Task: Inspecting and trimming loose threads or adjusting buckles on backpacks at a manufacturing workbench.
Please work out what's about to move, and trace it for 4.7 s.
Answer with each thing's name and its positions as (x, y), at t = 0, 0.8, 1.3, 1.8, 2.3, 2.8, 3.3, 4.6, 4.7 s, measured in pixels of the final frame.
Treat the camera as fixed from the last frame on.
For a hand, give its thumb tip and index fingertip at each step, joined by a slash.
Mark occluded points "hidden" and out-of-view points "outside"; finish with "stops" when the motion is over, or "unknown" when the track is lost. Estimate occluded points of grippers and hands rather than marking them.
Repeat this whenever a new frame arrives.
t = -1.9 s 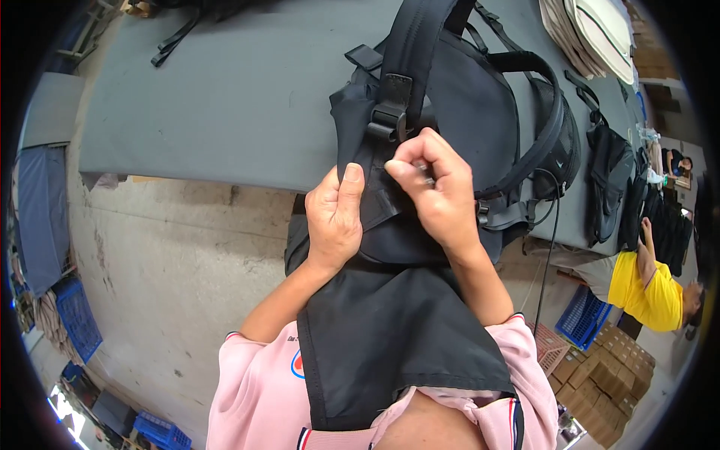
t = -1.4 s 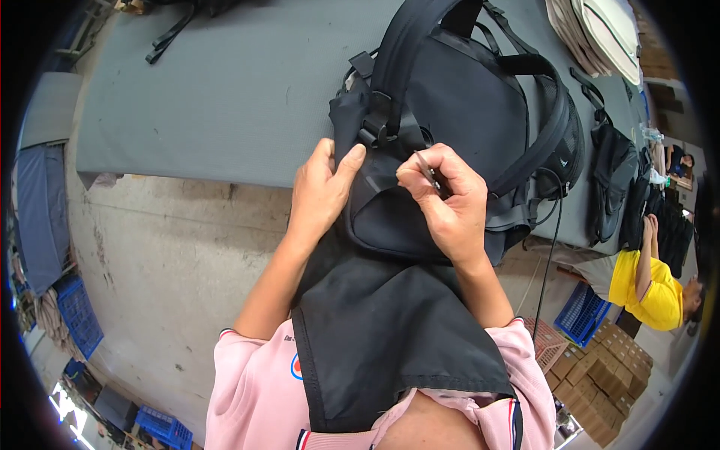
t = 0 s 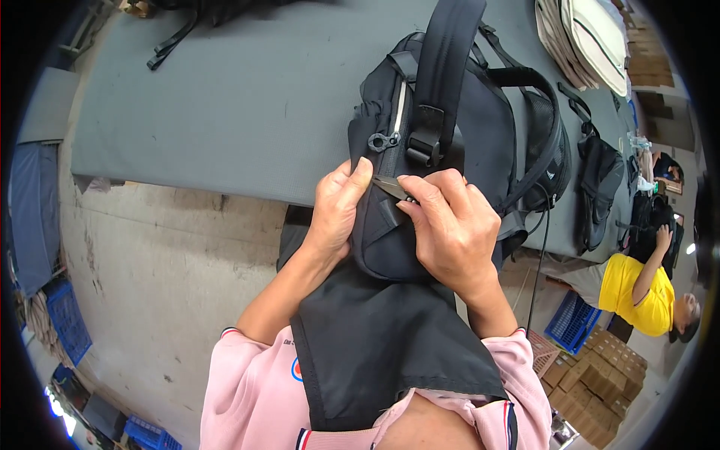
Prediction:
black backpack with padded straps: (433, 146) (426, 80) (438, 85) (454, 91) (457, 96) (456, 96) (456, 99) stops
thread snips with orange cord: (403, 191) (409, 227) (469, 199) (490, 201) (497, 209) (481, 197) (505, 205) (514, 219) (511, 223)
left hand: (361, 157)/(380, 168) (289, 94)/(322, 91) (398, 161)/(390, 176) (435, 157)/(454, 145) (442, 176)/(458, 172) (454, 197)/(461, 189) (454, 196)/(470, 188) (454, 194)/(474, 177) (455, 196)/(477, 175)
right hand: (410, 202)/(408, 181) (398, 226)/(428, 194) (457, 189)/(476, 165) (470, 173)/(488, 170) (471, 199)/(486, 187) (488, 200)/(493, 193) (490, 204)/(497, 195) (488, 206)/(499, 200) (485, 210)/(497, 201)

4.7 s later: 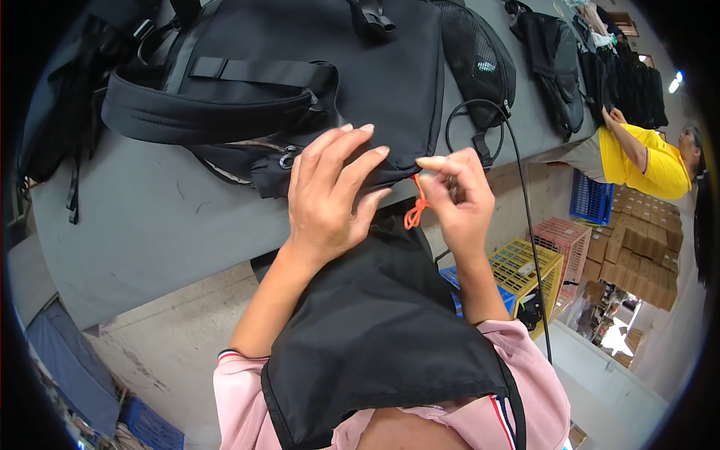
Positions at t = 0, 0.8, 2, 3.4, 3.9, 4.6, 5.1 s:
black backpack with padded straps: (313, 84) (310, 78) (309, 81) (266, 130) (308, 138) (291, 175) (310, 161)
thread snips with orange cord: (453, 182) (432, 177) (427, 186) (422, 93) (464, 121) (443, 135) (457, 136)
left hand: (373, 184)/(379, 154) (371, 165)/(367, 156) (375, 167)/(373, 160) (382, 61)/(379, 46) (456, 96)/(458, 82) (414, 87)/(400, 82) (430, 77)/(414, 81)
right hand: (416, 180)/(423, 167) (416, 185)/(433, 159) (421, 196)/(434, 177) (407, 84)/(414, 80) (441, 128)/(438, 104) (418, 148)/(425, 109) (435, 146)/(438, 121)

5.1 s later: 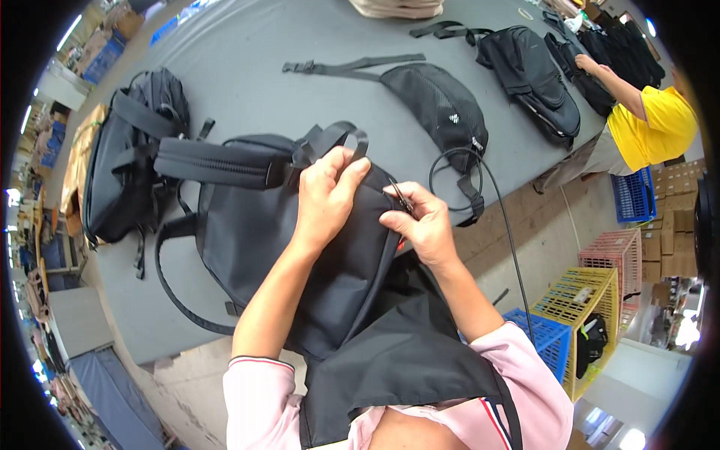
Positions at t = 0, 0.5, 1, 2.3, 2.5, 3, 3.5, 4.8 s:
black backpack with padded straps: (295, 242) (295, 249) (295, 250) (296, 249) (296, 249) (297, 247) (292, 248) (282, 267)
thread snips with orange cord: (402, 199) (417, 207) (401, 208) (399, 211) (401, 210) (413, 197) (413, 261) (382, 220)
left hand: (363, 162)/(357, 168) (364, 171)/(359, 169) (367, 175)/(359, 172) (368, 179)/(362, 161) (369, 179)/(363, 161) (369, 180)/(364, 162) (293, 206)/(315, 200) (365, 282)/(366, 260)
right hand: (383, 213)/(384, 192) (414, 217)/(410, 193) (413, 213)/(404, 200) (413, 217)/(405, 202) (413, 218)/(407, 204) (415, 208)/(405, 191) (398, 262)/(406, 265) (356, 222)/(374, 225)

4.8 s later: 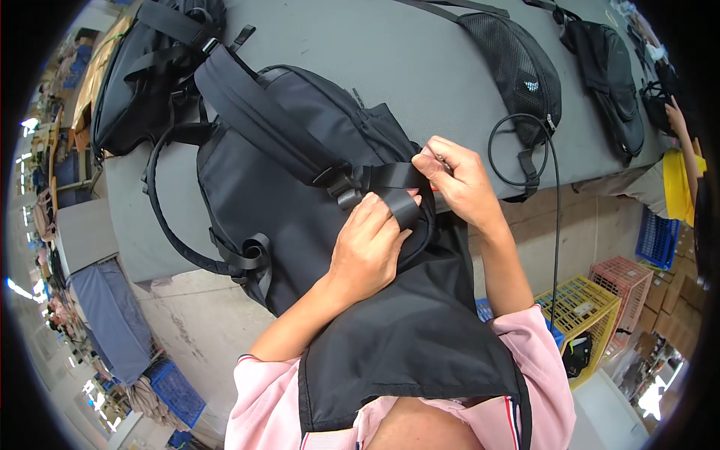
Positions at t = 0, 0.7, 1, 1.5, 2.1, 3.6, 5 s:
black backpack with padded straps: (309, 191) (319, 193) (325, 193) (311, 185) (300, 184) (297, 183) (304, 180)
thread snips with orange cord: (443, 164) (517, 183) (520, 151) (448, 153) (418, 186) (432, 174) (436, 166)
left hand: (404, 230)/(413, 206) (346, 191)/(338, 202) (353, 191)/(341, 196) (400, 195)/(392, 182) (394, 198)/(389, 179) (414, 173)/(415, 162) (388, 155)/(393, 151)
right hand: (413, 157)/(431, 167) (484, 216)/(478, 172) (488, 168)/(474, 149) (412, 166)/(403, 142) (421, 194)/(423, 176) (420, 165)/(424, 151) (424, 168)/(440, 152)

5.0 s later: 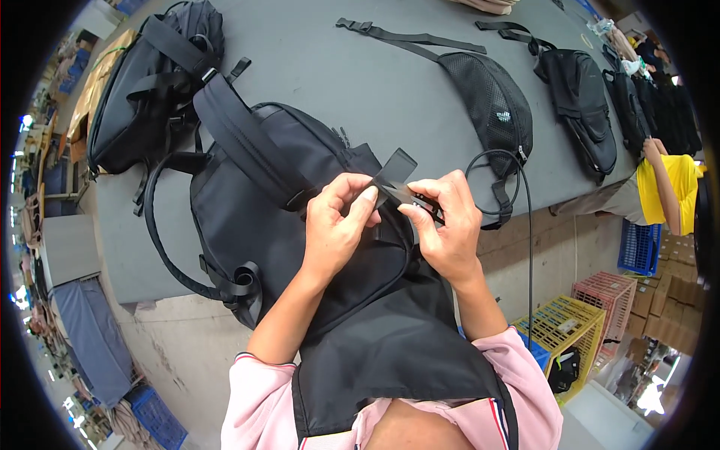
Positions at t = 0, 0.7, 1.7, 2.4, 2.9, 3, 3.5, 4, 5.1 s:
black backpack with padded straps: (295, 214) (289, 217) (275, 237) (287, 220) (287, 219) (288, 218) (289, 218) (290, 220) (289, 204)
thread snips with orange cord: (414, 200) (441, 178) (347, 189) (365, 208) (365, 210) (364, 212) (368, 216) (371, 213) (358, 215)
left hand: (371, 191)/(375, 187) (358, 224)/(345, 198) (343, 247)/(314, 236) (345, 228)/(329, 208) (346, 225)/(329, 208) (346, 224)/(329, 208) (350, 229)/(336, 213) (351, 229)/(335, 212) (351, 224)/(346, 213)
right hand: (403, 202)/(417, 188) (415, 180)/(431, 161) (325, 202)/(310, 199) (364, 221)/(358, 188) (362, 222)/(361, 191) (361, 223)/(360, 192) (363, 226)/(369, 194) (368, 223)/(368, 193) (352, 225)/(352, 196)

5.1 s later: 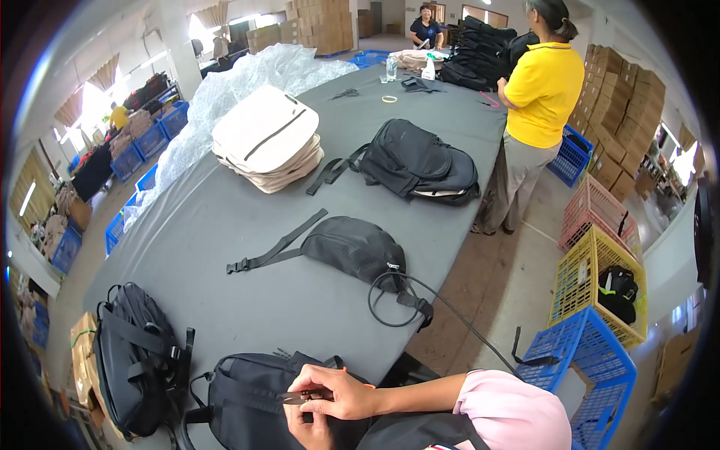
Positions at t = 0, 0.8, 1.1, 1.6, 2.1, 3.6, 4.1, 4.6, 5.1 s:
thread snips with orange cord: (306, 396) (316, 383) (321, 375) (323, 369) (329, 365) (323, 369) (333, 376) (332, 368) (324, 378)
right hand: (307, 403)/(295, 389) (319, 379)/(316, 374) (314, 380)/(319, 374) (314, 378)/(325, 379) (318, 377)/(325, 379) (322, 380)/(328, 376) (323, 382)/(330, 382) (332, 373)/(323, 360) (327, 382)/(316, 371)

